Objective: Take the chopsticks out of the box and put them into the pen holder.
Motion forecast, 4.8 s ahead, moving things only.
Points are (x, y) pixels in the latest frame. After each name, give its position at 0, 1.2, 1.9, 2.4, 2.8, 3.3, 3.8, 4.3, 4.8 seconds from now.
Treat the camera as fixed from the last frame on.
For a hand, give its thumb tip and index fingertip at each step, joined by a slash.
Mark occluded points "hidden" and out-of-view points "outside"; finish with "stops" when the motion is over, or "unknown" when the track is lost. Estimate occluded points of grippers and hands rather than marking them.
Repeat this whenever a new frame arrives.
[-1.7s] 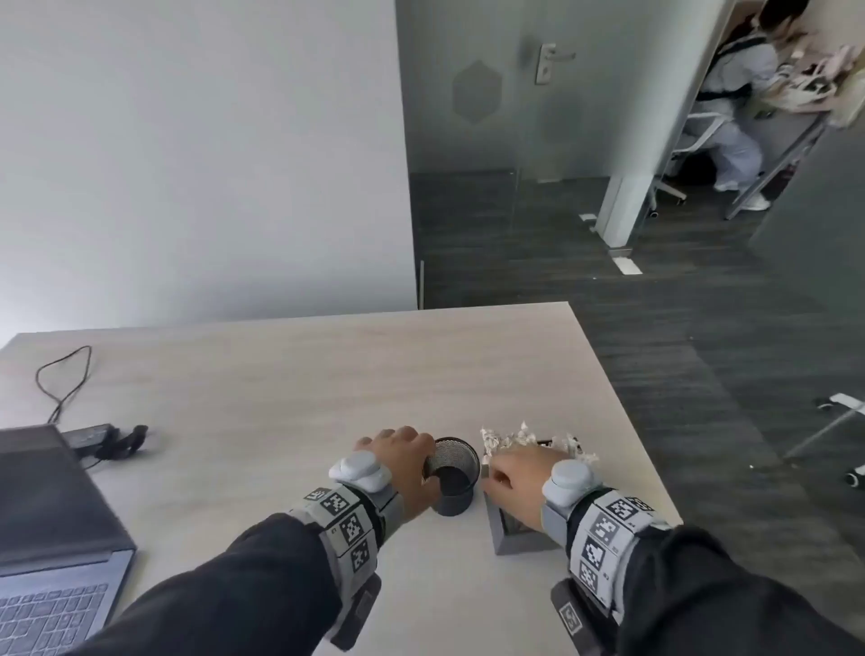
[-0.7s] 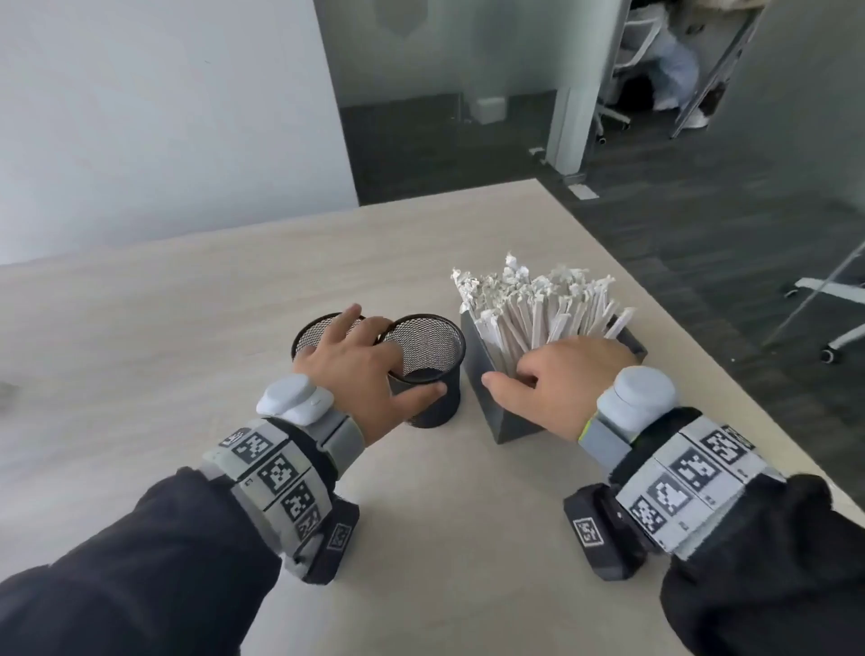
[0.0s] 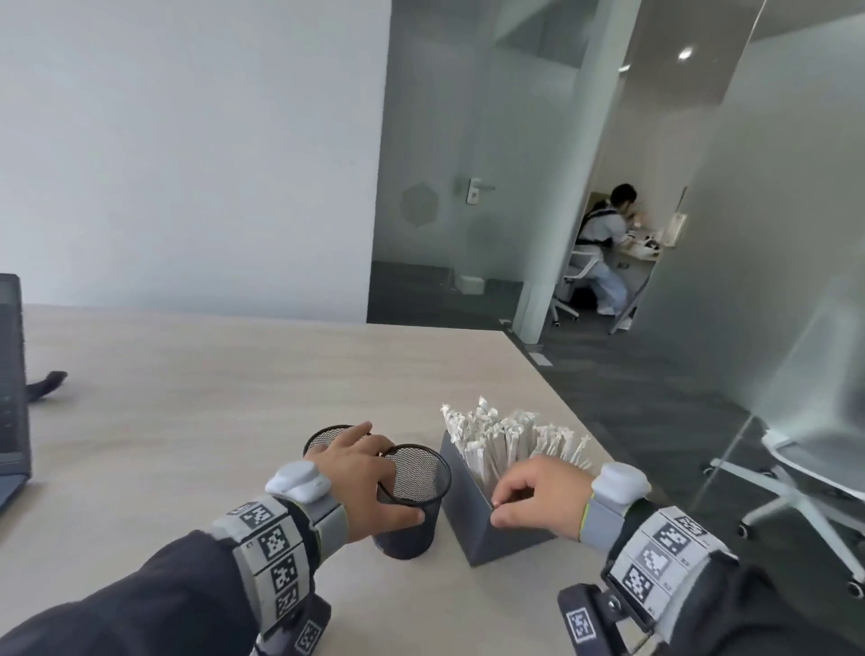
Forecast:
black mesh pen holder: (411, 500) (423, 510) (429, 512) stops
bunch of paper-wrapped chopsticks: hidden hidden (489, 470) (497, 470) (507, 464) (546, 425) (435, 466) (412, 486) (412, 486)
left hand: (424, 519)/(385, 504) (421, 533)/(404, 454) (426, 539)/(405, 459) (426, 538)/(405, 458) (428, 536)/(406, 459) (424, 537)/(405, 459) (428, 537)/(407, 455) (427, 536)/(412, 443) (427, 538)/(413, 442)
right hand: (488, 521)/(499, 520) (469, 471)/(494, 477) (469, 464)/(485, 468) (467, 467)/(486, 471) (494, 432)/(486, 446) (566, 380)/(551, 393) (417, 425)/(423, 451) (513, 407)/(508, 419) (455, 465)/(485, 443)

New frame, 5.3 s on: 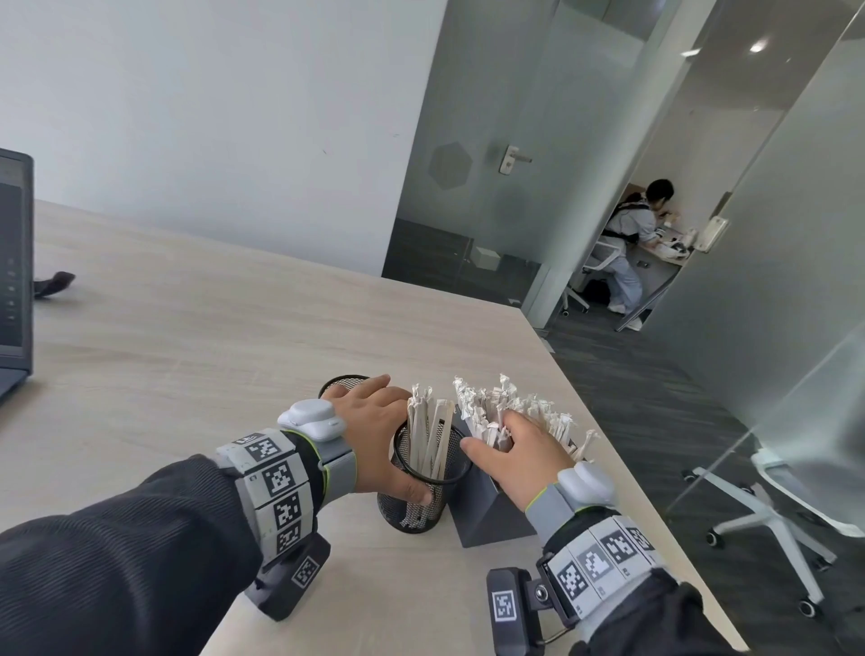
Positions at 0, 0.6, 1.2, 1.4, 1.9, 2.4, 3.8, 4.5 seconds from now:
bunch of paper-wrapped chopsticks: (495, 434) (512, 443) (536, 399) (495, 420) (446, 434) (444, 439) hidden hidden
right hand: (465, 433)/(498, 438) (502, 428)/(506, 446) (563, 363)/(562, 367) (513, 379)/(507, 385) (436, 400)/(448, 388) (456, 407)/(468, 357) (519, 403)/(517, 401) (489, 467)/(507, 456)

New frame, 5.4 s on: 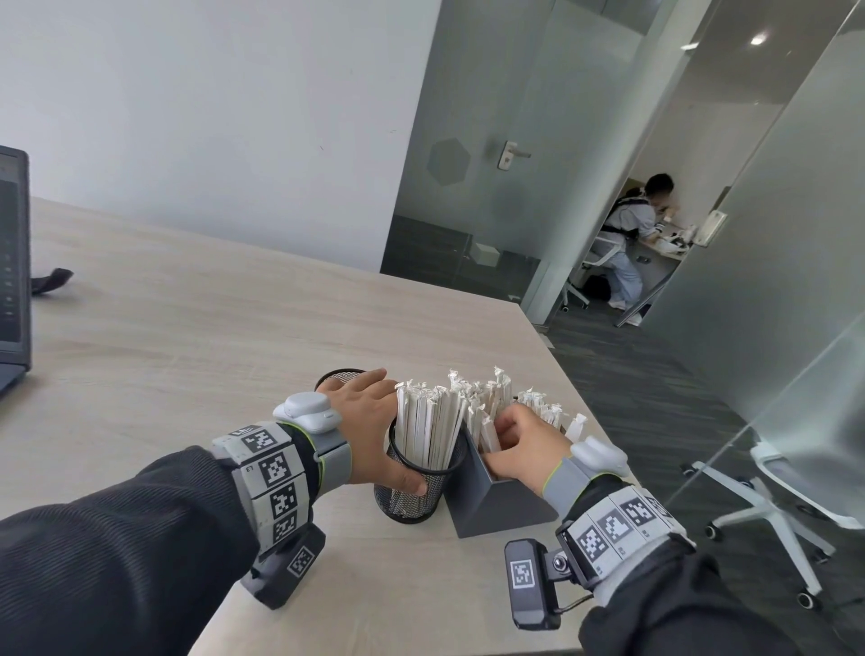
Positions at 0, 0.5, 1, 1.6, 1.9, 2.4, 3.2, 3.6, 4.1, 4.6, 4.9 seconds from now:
bunch of paper-wrapped chopsticks: hidden (500, 437) (517, 434) (517, 461) (518, 457) (554, 414) (456, 416) (441, 423) (441, 423) hidden hidden
left hand: (431, 487)/(421, 388) (430, 487)/(422, 389) (429, 490)/(423, 391) (428, 487)/(421, 388) (430, 487)/(421, 387) (430, 485)/(420, 388) (429, 487)/(416, 390) (430, 485)/(416, 389) (432, 484)/(420, 390) (452, 439)/(441, 408) (443, 440)/(418, 380)
right hand: (473, 459)/(493, 433) (487, 456)/(501, 455) (492, 441)/(493, 433) (512, 486)/(496, 482) (475, 483)/(506, 483) (545, 388)/(541, 401) (439, 396)/(454, 422) (430, 389)/(442, 321) (445, 412)/(461, 353) (443, 417)/(447, 371) (436, 423)/(464, 359)

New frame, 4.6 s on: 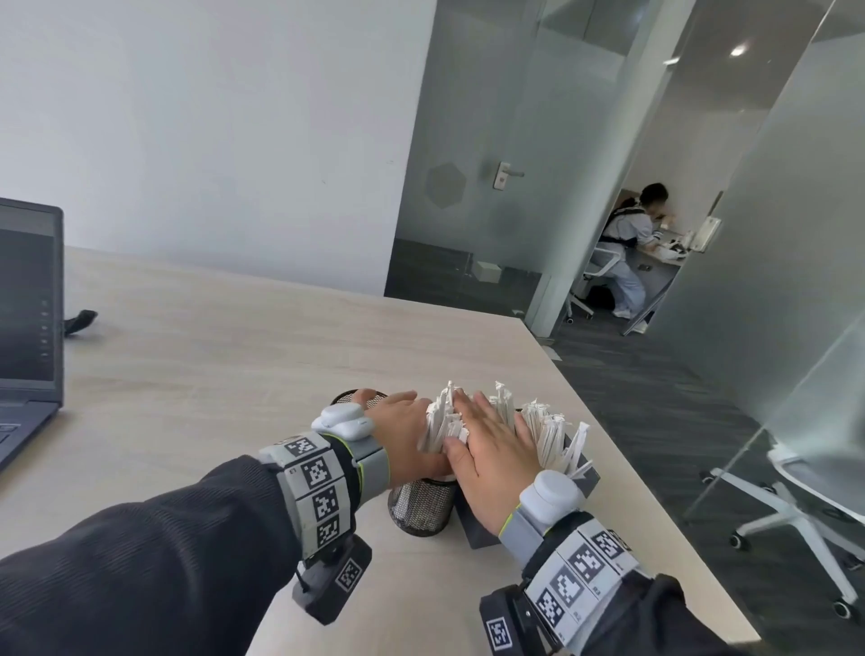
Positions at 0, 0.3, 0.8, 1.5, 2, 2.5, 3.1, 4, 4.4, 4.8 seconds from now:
bunch of paper-wrapped chopsticks: hidden hidden hidden hidden hidden (493, 440) (549, 409) (481, 426) (467, 425) (466, 422)
left hand: (459, 452)/(448, 422) (450, 453)/(424, 397) (461, 452)/(452, 379) (442, 463)/(427, 378) (443, 494)/(433, 384) (445, 492)/(434, 385) (440, 492)/(428, 407) (443, 493)/(425, 416) (451, 463)/(425, 410) (460, 420)/(430, 417)
right hand: (450, 431)/(452, 386) (443, 437)/(467, 375) (483, 439)/(467, 414) (513, 439)/(509, 427) (477, 449)/(492, 434) (484, 450)/(483, 440) (543, 382)/(542, 400) (483, 398)/(486, 418) (453, 409)/(463, 404) (452, 409)/(464, 411)

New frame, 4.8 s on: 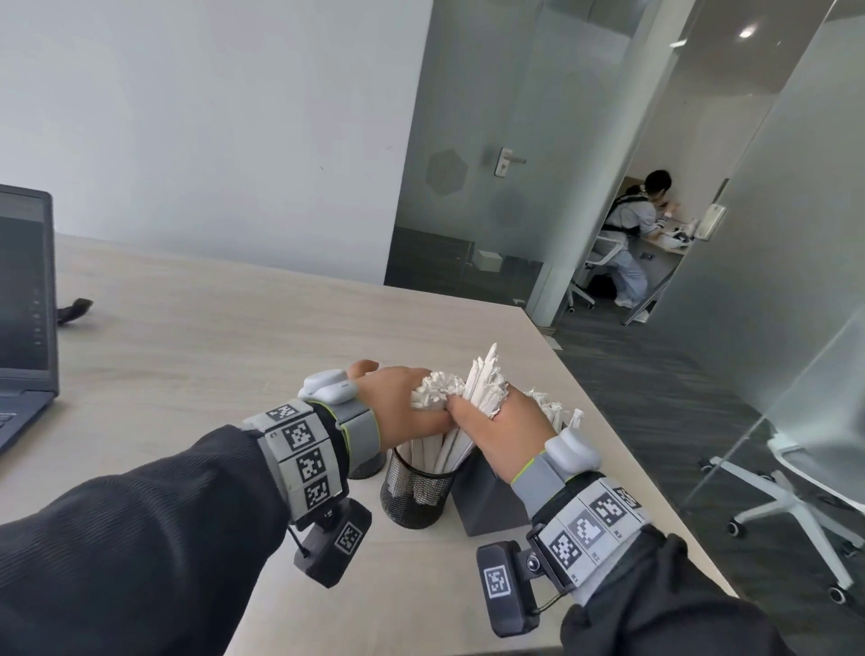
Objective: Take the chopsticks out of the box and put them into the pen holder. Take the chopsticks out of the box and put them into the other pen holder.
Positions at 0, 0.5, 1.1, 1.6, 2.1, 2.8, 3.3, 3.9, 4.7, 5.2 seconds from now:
black mesh pen holder: (422, 483) (422, 483) (422, 483) (432, 481) (448, 426) (438, 386) (430, 384) stops
black mesh pen holder: (364, 440) (364, 440) (364, 440) (364, 440) hidden hidden (375, 420) (406, 474) (404, 467) (403, 466)
dark gray box: (504, 488) (504, 488) (504, 488) (504, 488) (504, 488) (504, 488) (548, 463) (509, 507) (499, 502) (499, 502)
bunch of paper-wrapped chopsticks: hidden hidden hidden hidden hidden hidden hidden hidden (483, 443) (503, 435)
left hand: (460, 410)/(430, 407) (453, 473)/(442, 373) (423, 464)/(425, 428) (445, 469)/(450, 463) (463, 414)/(458, 413) (462, 369)/(452, 359) (401, 421)/(371, 365) (435, 478)/(416, 404) stops
right hand: (452, 399)/(464, 401) (445, 428)/(449, 376) (464, 473)/(505, 475) (482, 467)/(524, 483) (506, 458)/(540, 482) (510, 460)/(543, 478) (503, 466)/(538, 479) (512, 456)/(516, 467) (466, 460)/(475, 447) (495, 451)/(505, 462)

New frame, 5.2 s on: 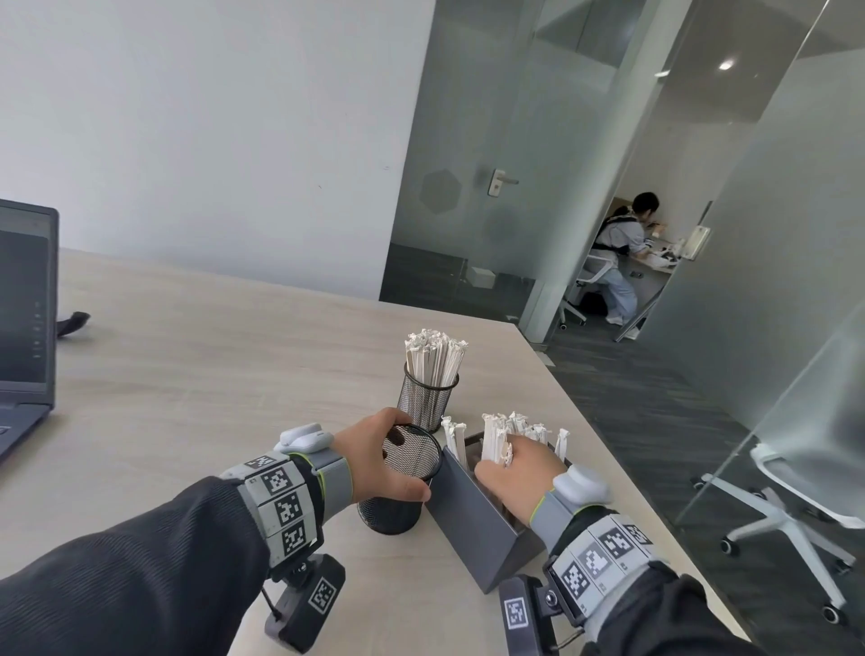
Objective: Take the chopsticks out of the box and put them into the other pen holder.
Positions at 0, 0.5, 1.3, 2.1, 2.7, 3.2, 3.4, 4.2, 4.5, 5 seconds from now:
black mesh pen holder: (400, 479) (394, 488) (390, 515) (400, 519) stops
bunch of paper-wrapped chopsticks: (497, 449) (556, 438) (451, 426) (416, 472) (420, 469) (423, 471) (426, 479) (413, 469) (408, 463) (402, 469)
bunch of paper-wrapped chopsticks: hidden hidden hidden hidden hidden (480, 441) (479, 436) (556, 421) (549, 393) (458, 418)
left hand: (429, 490)/(412, 418) (425, 498)/(411, 425) (431, 511)/(417, 428) (437, 463)/(420, 451) (432, 469)/(427, 447) (443, 483)/(432, 457) (442, 504)/(432, 460) (423, 462)/(408, 464) (436, 449)/(435, 449) (425, 450)/(430, 434)
right hand: (489, 465)/(499, 475) (546, 415)/(550, 442) (449, 402)/(448, 425) (509, 411)/(505, 415) (453, 486)/(470, 488) (465, 456)/(476, 470) (472, 447)/(475, 457) (555, 398)/(546, 405) (555, 362)/(547, 370) (458, 395)/(447, 403)

